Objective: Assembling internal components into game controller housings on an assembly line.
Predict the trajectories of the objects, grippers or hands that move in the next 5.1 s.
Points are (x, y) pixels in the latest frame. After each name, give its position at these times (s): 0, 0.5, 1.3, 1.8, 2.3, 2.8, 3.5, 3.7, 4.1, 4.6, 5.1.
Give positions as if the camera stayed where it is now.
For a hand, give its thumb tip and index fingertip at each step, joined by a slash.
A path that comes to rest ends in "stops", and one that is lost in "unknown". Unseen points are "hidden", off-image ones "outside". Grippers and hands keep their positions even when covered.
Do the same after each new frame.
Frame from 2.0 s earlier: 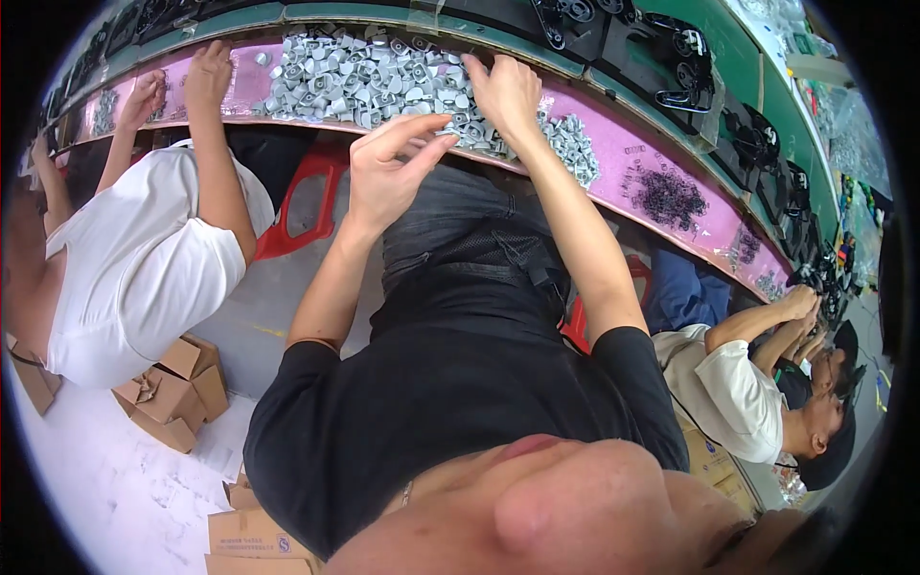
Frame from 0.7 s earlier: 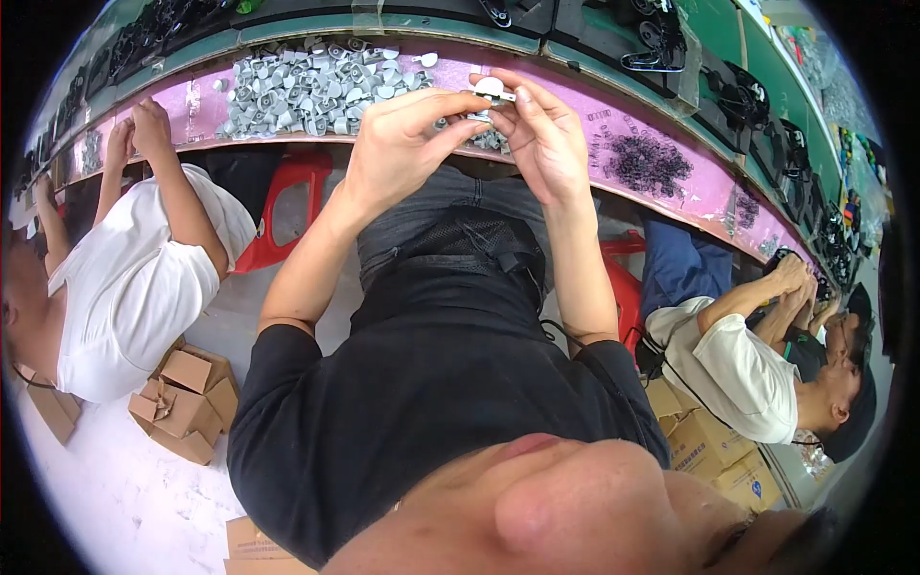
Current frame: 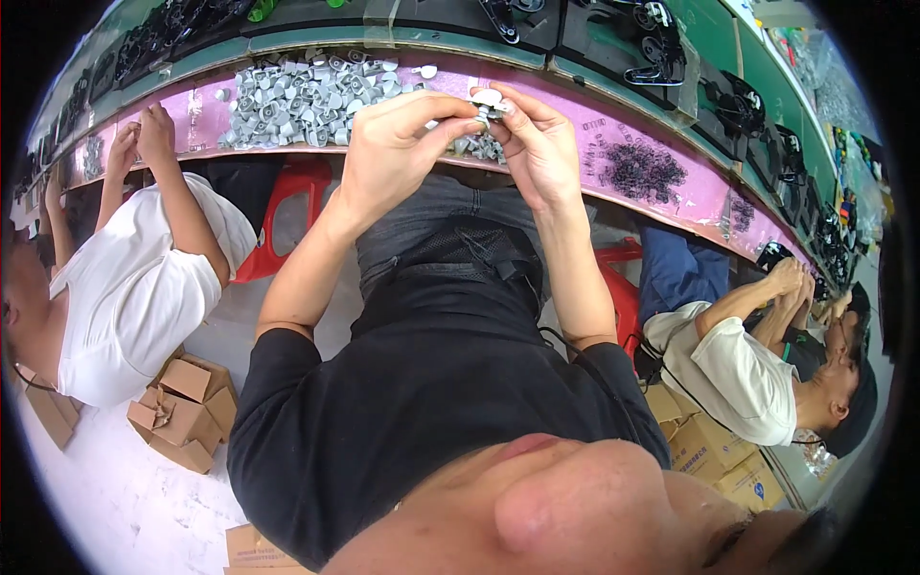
gray plastic trigger button: (487, 101) (484, 99) (348, 128) (323, 153) (408, 146) (481, 94) (498, 97) (498, 112) (505, 121) (497, 119) hidden
black controller housing: hidden hidden outside outside (510, 65) (523, 131) (524, 134) (528, 145) (533, 148) (533, 143) (536, 57)
left hand: (473, 128)/(469, 113) (475, 118)/(487, 74) (358, 153)/(345, 116) (335, 173)/(318, 141) (406, 168)/(404, 126) (476, 115)/(481, 83) (476, 102)/(490, 72) (484, 119)/(504, 91) (482, 131)/(486, 115) (466, 103)/(473, 92) (476, 66)/(472, 48)
right hand: (508, 106)/(494, 85) (510, 94)/(497, 67) outside outside (478, 12)/(482, 34) (517, 92)/(501, 73) (530, 94)/(509, 85) (531, 100)/(511, 96) (536, 109)/(512, 108) (537, 107)/(513, 105) (635, 80)/(576, 76)

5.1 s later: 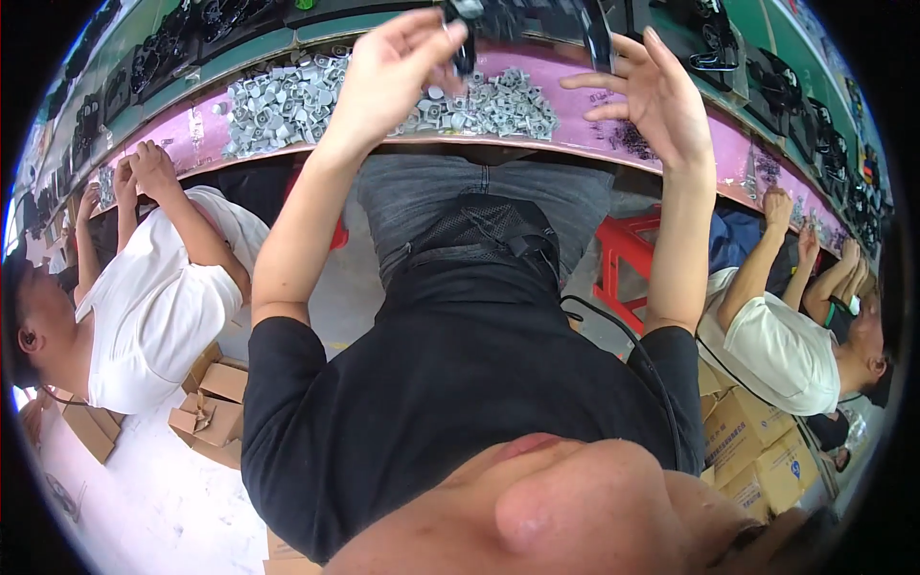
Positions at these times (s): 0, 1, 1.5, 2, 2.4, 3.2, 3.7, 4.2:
left hand: (462, 38)/(459, 21) (477, 76)/(479, 67) (470, 62)/(465, 48) (499, 44)/(491, 36) (448, 73)/(452, 49) (484, 46)/(477, 41) (480, 73)/(479, 61) (470, 76)/(475, 63)
right hand: (643, 35)/(578, 37) (600, 110)/(598, 103) (529, 65)/(535, 43) (516, 57)/(518, 47) (473, 104)/(457, 69) (607, 97)/(602, 85) (595, 93)/(596, 81) (609, 85)/(608, 66)

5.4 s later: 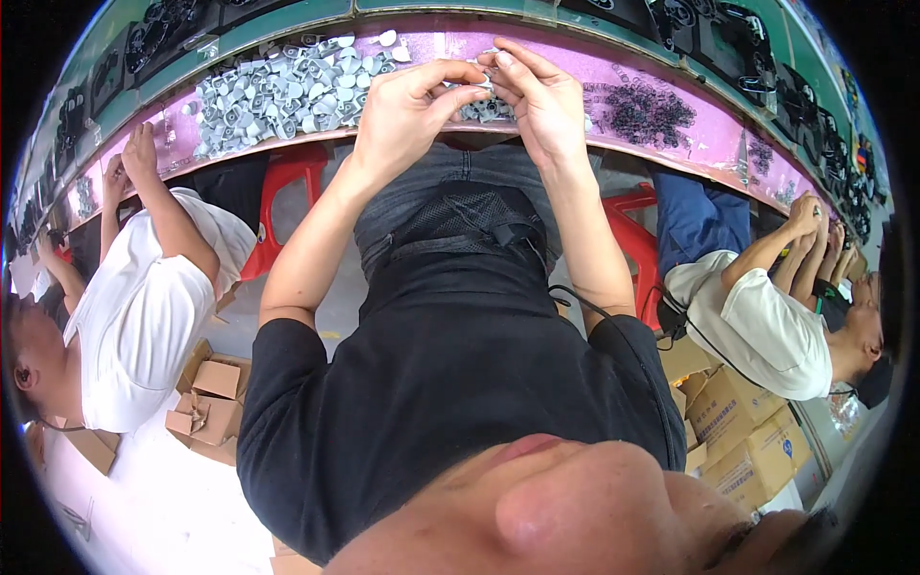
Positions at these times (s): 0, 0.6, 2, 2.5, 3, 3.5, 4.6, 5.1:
gray plastic trigger button: hidden hidden (567, 96) (525, 75) (522, 81) (514, 82) (419, 81) (382, 111)
small gray plastic insert: (484, 83) (490, 88) (487, 104) (520, 112) (514, 101) (510, 99) hidden hidden
left hand: (473, 91)/(477, 75) (479, 101)/(485, 76) (489, 114)/(498, 95) (518, 121)/(529, 101) (497, 106)/(504, 90) (494, 107)/(499, 86) (427, 104)/(419, 65) (393, 134)/(382, 93)
right hand: (505, 56)/(494, 40) (497, 72)/(482, 57) (561, 102)/(558, 78) (554, 73)/(522, 51) (541, 82)/(523, 61) (534, 87)/(515, 65) outside outside

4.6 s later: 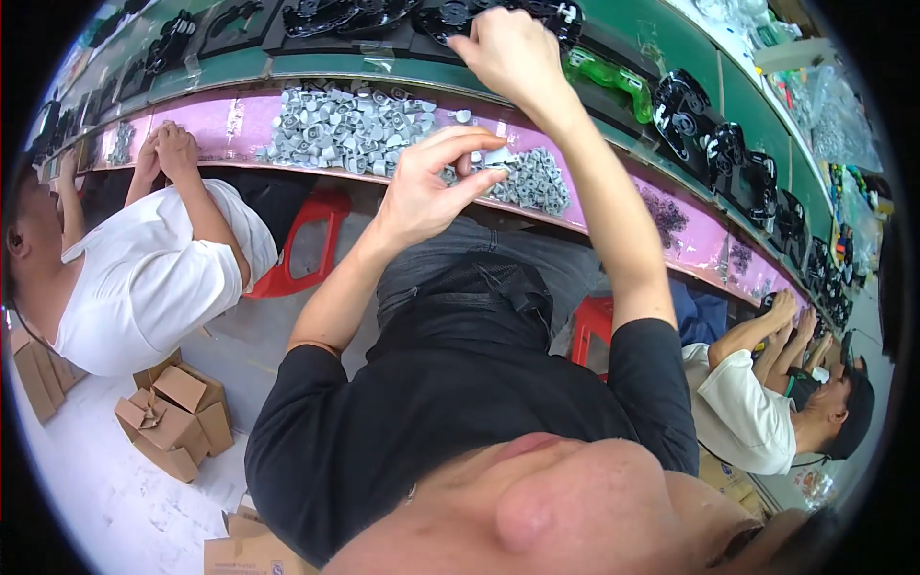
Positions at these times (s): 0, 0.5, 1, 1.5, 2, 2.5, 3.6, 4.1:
gray plastic trigger button: (496, 157) (463, 172) (470, 179) (518, 129) (537, 137) (543, 139) (536, 157) (531, 154)
black controller housing: (457, 20) (457, 20) (492, 48) (557, 155) (573, 157) (571, 164) (565, 173) (559, 168)
left hand: (497, 176)/(500, 144) (465, 192)/(468, 157) (466, 200)/(470, 163) (509, 150)/(517, 115) (526, 154)/(532, 126) (534, 142)/(546, 110) (521, 168)/(522, 156) (501, 133)/(509, 122)
right hand: (455, 35)/(486, 40) (466, 30)/(436, 52) (496, 72)/(502, 94) (589, 152)/(579, 126) (595, 159)/(592, 137) (597, 164)/(589, 143) (592, 164)/(577, 158) (592, 158)/(575, 164)

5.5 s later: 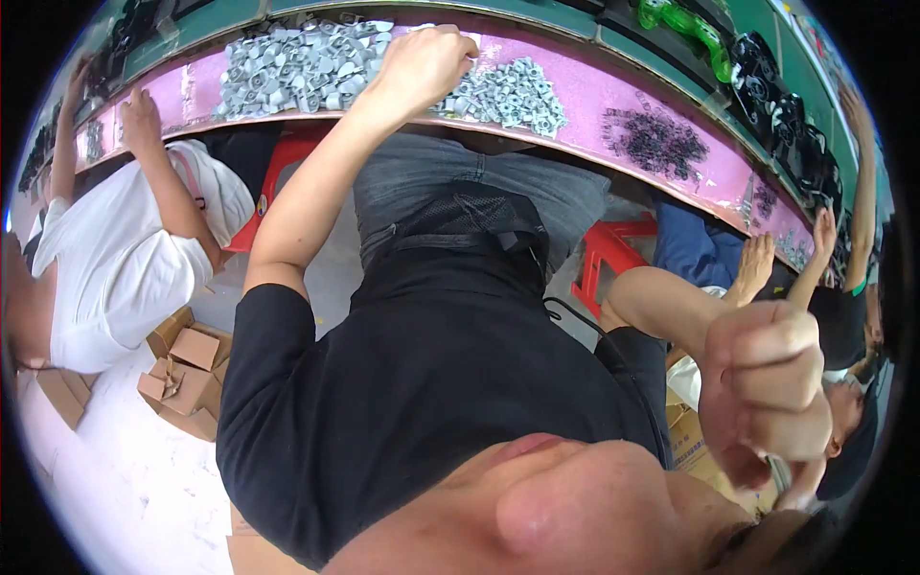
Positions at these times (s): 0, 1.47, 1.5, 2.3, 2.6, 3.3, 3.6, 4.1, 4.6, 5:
gray plastic trigger button: hidden hidden hidden hidden hidden (441, 51) (458, 62) (465, 73) (477, 79) (473, 83)
small gray plastic insert: hidden (537, 69) (546, 78) (540, 90) (488, 102) (399, 94) (441, 104) (459, 101) (470, 96) hidden
left hand: (468, 63)/(464, 53) (526, 77)/(531, 61) (533, 83)/(537, 65) (533, 103)/(541, 79) (486, 115)/(494, 88) (404, 106)/(404, 79) (431, 116)/(441, 90) (458, 115)/(474, 91) (455, 106)/(457, 92) (459, 96)/(460, 73)
right hand: (745, 494)/(751, 483) (623, 89)/(614, 76) (619, 87)/(608, 72) (555, 81)/(546, 62) (523, 77)/(495, 65) (443, 59)/(434, 38) (453, 71)/(444, 48) (483, 69)/(461, 59) (494, 80)/(474, 65) (492, 80)/(475, 65)

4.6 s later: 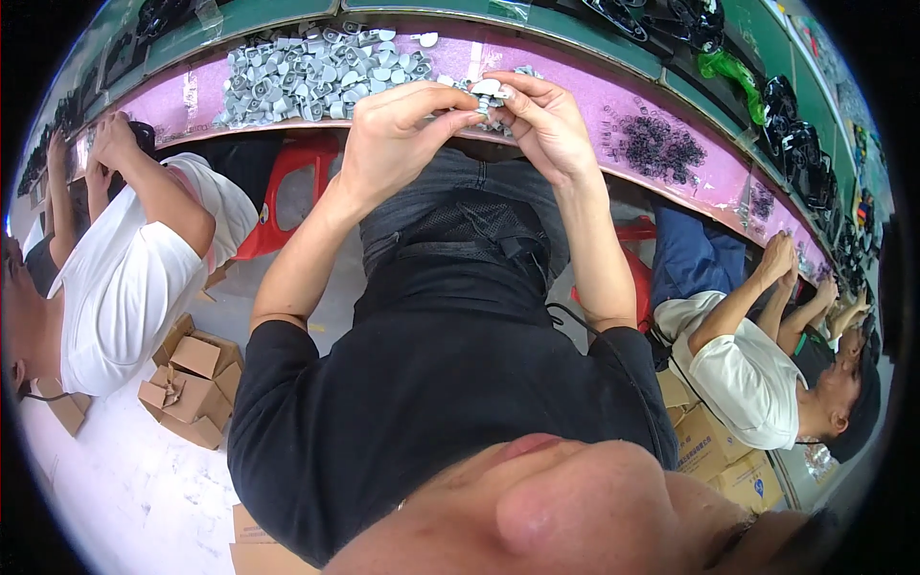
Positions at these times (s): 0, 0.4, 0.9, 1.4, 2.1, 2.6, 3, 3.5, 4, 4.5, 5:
gray plastic trigger button: (489, 91) (485, 95) (473, 76) (470, 96) (442, 111) (470, 41) (488, 41) (492, 59) (481, 63) stops
black controller housing: hidden hidden outside outside (435, 16) (515, 60) (520, 66) (528, 77) (512, 84) (516, 82) (502, 79)
left hand: (466, 118)/(469, 104) (471, 108)/(473, 85) (467, 100)/(478, 61) (466, 120)/(474, 78) (438, 134)/(440, 88) (464, 61)/(468, 25) (468, 55)/(469, 31) (484, 72)/(485, 42) (479, 70)/(473, 48) (469, 76)/(471, 56) (468, 77)/(459, 62)
right hand: (505, 92)/(485, 77) (503, 92)/(486, 77) (507, 36)/(490, 40) outside outside (542, 51)/(543, 28) (542, 68)/(545, 46) (562, 49)/(550, 39) (546, 56)/(534, 43) (546, 53)/(533, 43) (543, 54)/(530, 51)

